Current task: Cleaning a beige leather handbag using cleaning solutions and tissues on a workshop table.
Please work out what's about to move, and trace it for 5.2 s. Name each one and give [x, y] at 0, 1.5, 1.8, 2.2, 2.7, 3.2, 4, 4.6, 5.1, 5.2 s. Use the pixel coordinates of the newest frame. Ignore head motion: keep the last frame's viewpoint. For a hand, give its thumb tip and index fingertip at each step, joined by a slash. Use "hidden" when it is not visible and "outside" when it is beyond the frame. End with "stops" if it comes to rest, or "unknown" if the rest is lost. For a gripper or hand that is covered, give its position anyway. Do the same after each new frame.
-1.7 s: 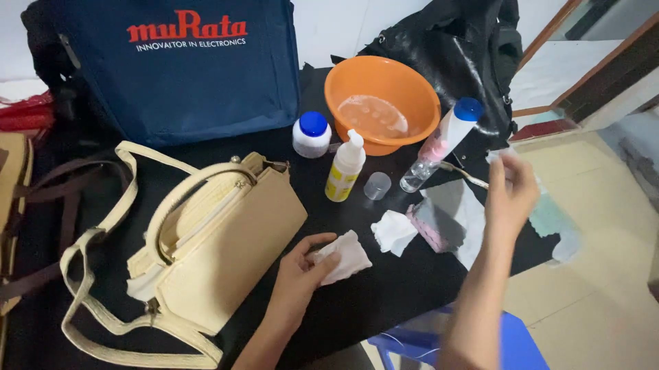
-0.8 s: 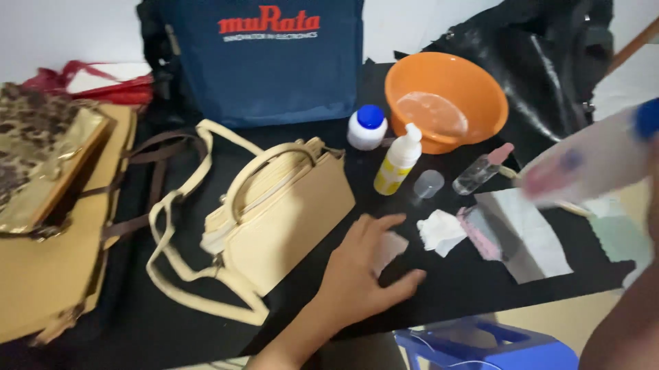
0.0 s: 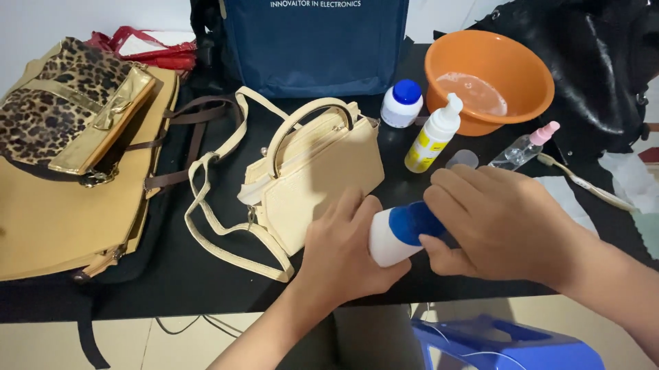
white wiping tissue: hidden [380, 209] [375, 198] [382, 213] [388, 216] [385, 217] [388, 207] [371, 259] [356, 266] [353, 266]
white bottle with blue flip cap: [404, 231] [437, 217] [459, 202] [469, 193] [477, 190] [476, 188] [487, 192] [631, 202] [588, 126] [583, 116]
left hand: [418, 259]/[385, 212] [389, 223]/[389, 179] [364, 190]/[369, 190] [376, 206]/[392, 209] [380, 211]/[396, 202] [380, 211]/[398, 205] [377, 215]/[396, 196] [355, 256]/[374, 248] [340, 261]/[353, 257] [335, 261]/[349, 257]
right hand: [417, 239]/[444, 208] [443, 221]/[425, 217] [437, 212]/[450, 176] [455, 173]/[438, 163] [449, 168]/[438, 171] [444, 170]/[432, 172] [486, 187]/[447, 165] [651, 172]/[650, 164] [619, 90]/[638, 83] [597, 88]/[610, 85]

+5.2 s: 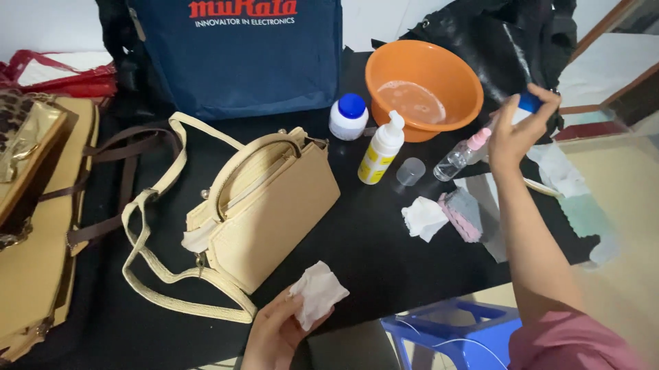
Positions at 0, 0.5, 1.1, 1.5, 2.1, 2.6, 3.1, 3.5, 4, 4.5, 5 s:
white wiping tissue: [319, 293] [314, 281] [307, 252] [296, 259] [444, 82] [411, 73] [389, 67] hidden hidden hidden hidden
white bottle with blue flip cap: [511, 120] [489, 120] [488, 115] stops
left hand: [300, 292]/[315, 282] [293, 286]/[310, 264] [290, 245]/[309, 245] [302, 244]/[311, 249] [321, 265]/[323, 227] [289, 284]/[308, 251] [285, 286]/[311, 260] [276, 292]/[305, 267] [259, 283]/[289, 261] [253, 281]/[283, 260] [249, 283]/[280, 264]
right hand: [520, 95]/[529, 92] [509, 113]/[530, 90] [359, 232]/[340, 223] [306, 273]/[302, 271] [457, 60]/[457, 66] [392, 111]/[381, 101] [395, 53]/[388, 56] [406, 44]/[404, 68] [412, 61]/[417, 54] [432, 11]/[434, 13] [398, 37]/[411, 58]

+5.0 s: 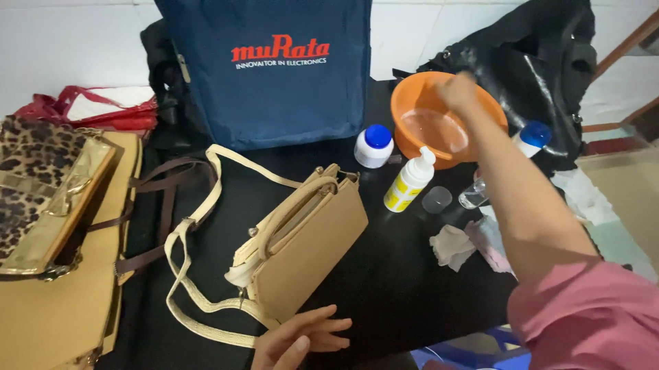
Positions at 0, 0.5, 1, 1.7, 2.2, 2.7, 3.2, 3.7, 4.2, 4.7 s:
white wiping tissue: hidden hidden hidden [480, 40] [425, 290] [429, 303] [445, 300] [430, 293] [432, 277] [453, 168]
left hand: [307, 328]/[332, 307] [306, 329]/[328, 308] [301, 335]/[325, 311] [309, 362]/[336, 332] [423, 305]/[422, 286] [426, 293]/[426, 293] [438, 302]/[437, 299] [431, 295]/[423, 289] [411, 291]/[400, 273] [263, 319]/[232, 290]
right hand: [432, 74]/[444, 93] [469, 20]/[462, 50] [465, 36]/[458, 69] [478, 53]/[473, 56] [447, 281]/[405, 229] [446, 288]/[425, 287] [451, 299]/[437, 288] [474, 299]/[456, 274] [497, 249]/[451, 246] [484, 173]/[468, 159]

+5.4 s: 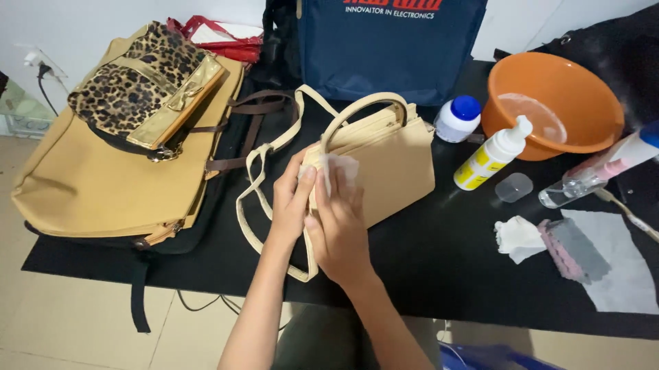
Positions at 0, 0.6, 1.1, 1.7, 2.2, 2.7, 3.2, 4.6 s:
white wiping tissue: [340, 173] [321, 176] [318, 159] [352, 155] [357, 175] [325, 212] [310, 210] [350, 191]
beige leather handbag: [371, 170] [373, 164] [370, 156] [368, 163] stops
left hand: [312, 167]/[319, 144] [303, 159]/[316, 144] stops
right hand: [307, 216]/[318, 175] [305, 234]/[301, 191] [303, 214]/[302, 172] [334, 199]/[339, 154] [345, 225]/[347, 179] [323, 256]/[315, 215] [313, 239]/[308, 196] [331, 236]/[336, 187]

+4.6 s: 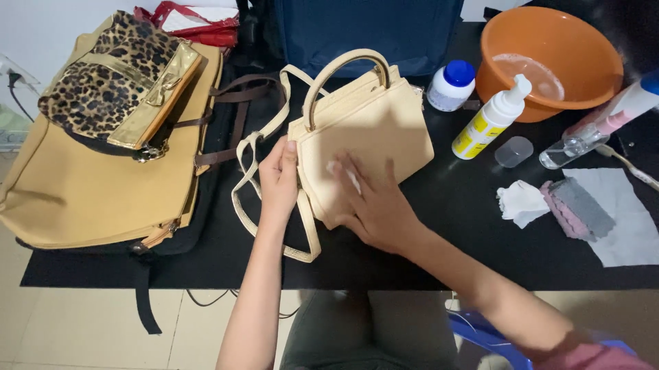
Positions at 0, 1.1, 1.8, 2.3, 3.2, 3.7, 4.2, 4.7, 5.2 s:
white wiping tissue: [346, 174] [337, 205] [341, 189] [329, 159] [344, 137] [320, 135] [362, 118] [324, 185] [321, 166]
right hand: [331, 222]/[331, 171] [332, 265]/[314, 218] [327, 252]/[322, 210] [291, 211]/[294, 157] [309, 196]/[324, 144] [289, 190]/[290, 141] [345, 168]/[344, 127] [309, 243]/[299, 195] [308, 226]/[299, 176]

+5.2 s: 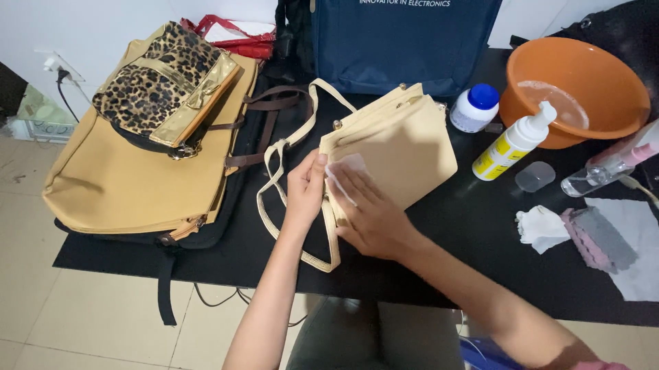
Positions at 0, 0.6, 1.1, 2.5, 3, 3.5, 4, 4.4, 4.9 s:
white wiping tissue: [347, 173] [392, 174] [425, 126] [373, 182] [396, 143] [432, 140] [398, 170] [429, 108] [424, 105]
beige leather handbag: [389, 152] [392, 164] [397, 164] [395, 157] [397, 162] [391, 160] [394, 156] [390, 157] [389, 154]
left hand: [322, 155]/[333, 148] [365, 181]/[347, 111] [360, 117]/[368, 128] [354, 112]/[361, 123] [359, 118]/[364, 130] [349, 115]/[355, 128] [349, 108]/[357, 123] [344, 110]/[351, 123] [348, 109]/[351, 130]
right hand: [330, 229]/[325, 181] [409, 192]/[394, 185] [387, 164]/[407, 126] [354, 231]/[353, 189] [373, 185]/[381, 152] [417, 172]/[428, 131] [403, 207]/[398, 167] [389, 154]/[403, 112] [393, 140]/[405, 99]

